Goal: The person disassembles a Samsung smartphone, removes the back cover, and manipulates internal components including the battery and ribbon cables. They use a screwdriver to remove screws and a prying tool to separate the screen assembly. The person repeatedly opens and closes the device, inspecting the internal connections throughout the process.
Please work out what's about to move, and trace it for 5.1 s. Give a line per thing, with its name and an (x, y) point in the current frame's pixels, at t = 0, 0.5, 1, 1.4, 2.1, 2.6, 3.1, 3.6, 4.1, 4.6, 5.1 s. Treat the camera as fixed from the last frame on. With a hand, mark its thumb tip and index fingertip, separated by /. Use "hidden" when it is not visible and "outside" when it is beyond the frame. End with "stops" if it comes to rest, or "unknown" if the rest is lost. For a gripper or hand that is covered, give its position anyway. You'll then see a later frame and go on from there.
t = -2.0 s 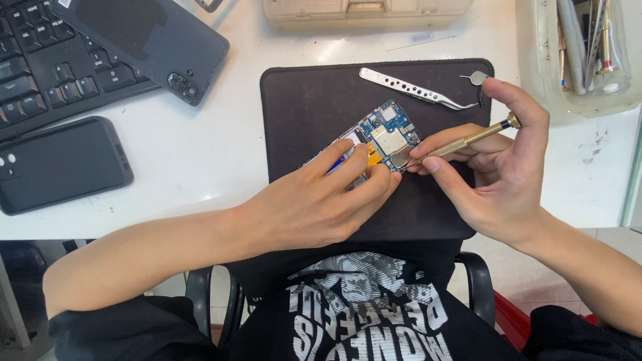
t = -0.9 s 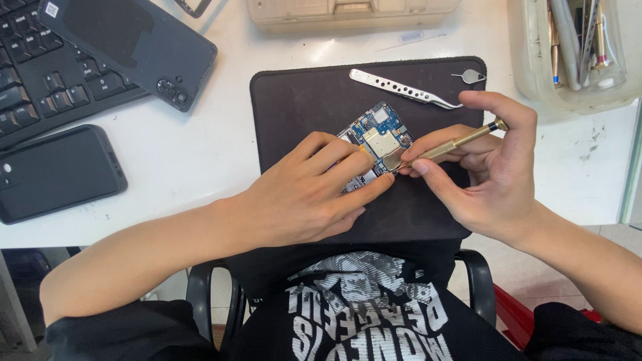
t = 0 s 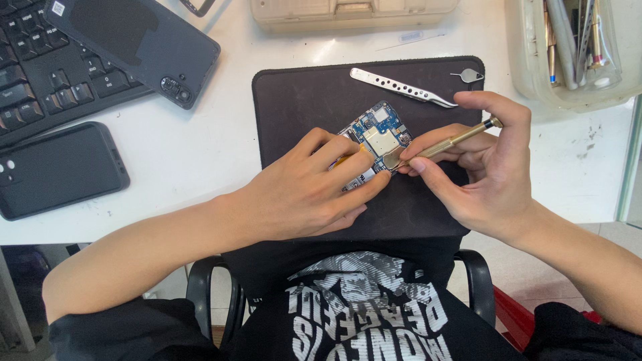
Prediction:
left hand: (357, 208)/(381, 176) (358, 201)/(382, 168) (350, 181)/(380, 165) (344, 188)/(381, 171) (353, 196)/(388, 175) (349, 194)/(385, 178) (347, 193)/(383, 179) (343, 188)/(384, 180) stops

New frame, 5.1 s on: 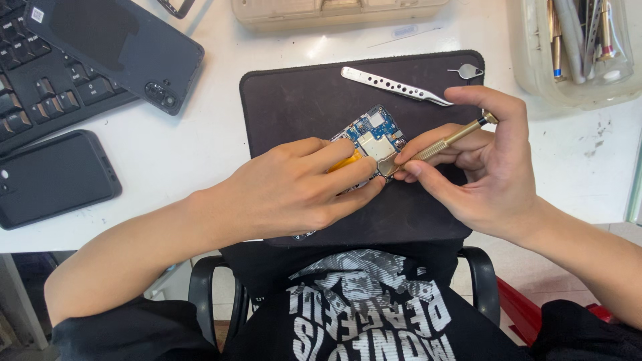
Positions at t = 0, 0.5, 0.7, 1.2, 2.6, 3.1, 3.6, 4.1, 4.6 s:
left hand: (335, 196)/(378, 180) (345, 199)/(379, 183) (345, 201)/(380, 184) (343, 200)/(382, 185) (348, 196)/(374, 177) (348, 197)/(375, 178) (347, 196)/(378, 178) (353, 199)/(379, 182) (347, 197)/(380, 181)

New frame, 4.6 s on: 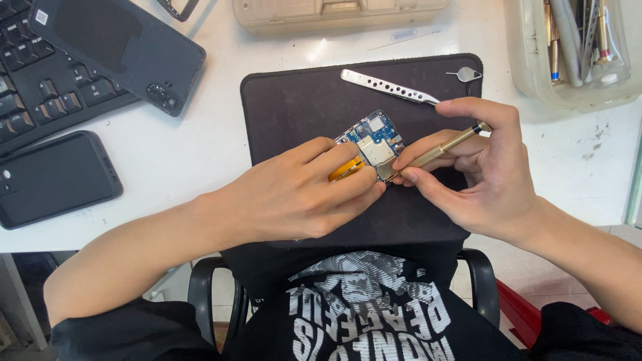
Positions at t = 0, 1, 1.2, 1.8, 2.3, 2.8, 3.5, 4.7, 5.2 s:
opened Samsung smartphone: (341, 171) (345, 174) (346, 171) (332, 164) (322, 102) (319, 104) (295, 112) (325, 134) (321, 135)
brass precision screwdriver: (437, 151) (518, 130) (523, 150) (475, 171) (448, 140) hidden hidden (439, 162) (439, 162)
silver curved tweezers: (396, 89) (396, 89) (396, 89) (396, 89) (396, 89) (371, 107) hidden (406, 73) (406, 73)
left hand: (346, 198)/(379, 183) (341, 219)/(324, 137) (351, 217)/(323, 141) (311, 192)/(367, 157) (261, 62)/(367, 90) (250, 63)/(356, 93) (301, 124)/(341, 95) (319, 167)/(287, 71) (337, 191)/(259, 54)
right hand: (414, 171)/(444, 111) (480, 128)/(572, 34) (489, 133)/(577, 31) (464, 153)/(459, 102) (461, 116)/(477, 101) (375, 77)/(373, 72) (369, 96)/(354, 85) (382, 135)/(383, 135) (375, 143)/(377, 141)

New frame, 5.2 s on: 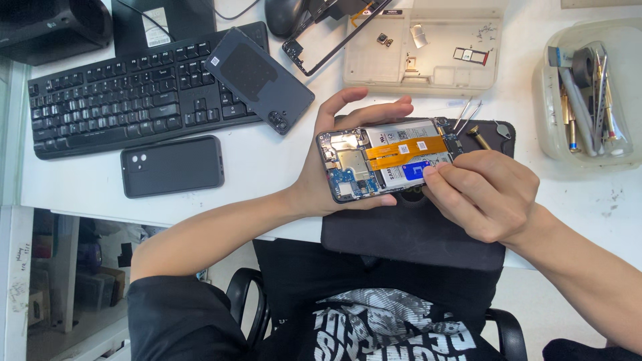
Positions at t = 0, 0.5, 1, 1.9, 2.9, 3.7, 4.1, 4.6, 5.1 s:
opened Samsung smartphone: (389, 159) (389, 154) (397, 174) (397, 173) (400, 169) (399, 163) (402, 143) (398, 131) (403, 132)
left hand: (394, 203)/(363, 98) (386, 190)/(374, 98) (391, 218)/(391, 135) (391, 217)/(399, 124) (395, 213)/(396, 125) (403, 207)/(398, 117) (395, 166)/(389, 86) (382, 132)/(386, 79) (377, 133)/(387, 81)
right hand: (426, 174)/(431, 170) (428, 179)/(423, 160) (405, 212)/(386, 183) (398, 228)/(384, 190) (399, 212)/(387, 192) (408, 202)/(391, 182) (420, 169)/(410, 147) (434, 150)/(426, 126) (435, 149)/(425, 124)

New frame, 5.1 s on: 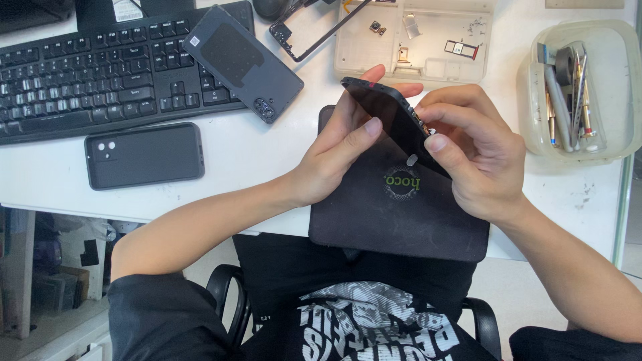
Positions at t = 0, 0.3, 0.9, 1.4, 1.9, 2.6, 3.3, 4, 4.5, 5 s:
opened Samsung smartphone: (396, 123) (397, 122) (391, 124) (387, 127) (407, 129) (381, 135) (402, 136) (426, 109) (430, 116) (411, 141)
dark phone back cover: (244, 64) (244, 64) (244, 64) (244, 64) (244, 64) (244, 64) (252, 69) (318, 144) (363, 152) (282, 128)
left hand: (371, 123)/(380, 70) (374, 125)/(381, 71) (401, 171)/(375, 71) (408, 176)/(372, 70) (412, 171)/(379, 74) (402, 169)/(385, 78) (238, 114)/(266, 42) (282, 107)/(356, 146) (342, 178)/(355, 135) (280, 166)/(281, 96)
right hand: (428, 140)/(419, 115) (431, 138)/(424, 117) (423, 146)/(416, 121) (421, 151)/(413, 127) (436, 129)/(433, 106) (389, 186)/(408, 103) (402, 169)/(390, 105) (447, 117)/(398, 111) (424, 124)/(413, 127) (403, 186)/(419, 105)

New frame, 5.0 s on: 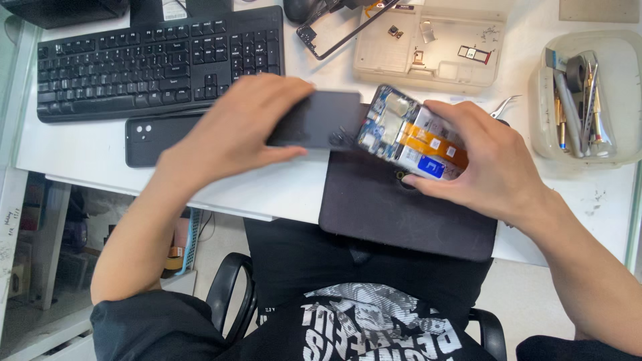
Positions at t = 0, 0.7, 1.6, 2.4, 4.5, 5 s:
opened Samsung smartphone: (421, 138) (413, 143) (424, 109) (419, 118) (398, 157) (383, 169)
dark phone back cover: (301, 119) (235, 61) stops
left hand: (295, 155)/(302, 89) (347, 150)/(362, 57) (402, 101)/(420, 104) (403, 118)/(414, 108) unknown
right hand: (411, 182)/(430, 105) (438, 164)/(396, 159) (473, 100)/(400, 110) (462, 103)/(409, 109) (382, 185)/(428, 108) (367, 193)/(396, 132)

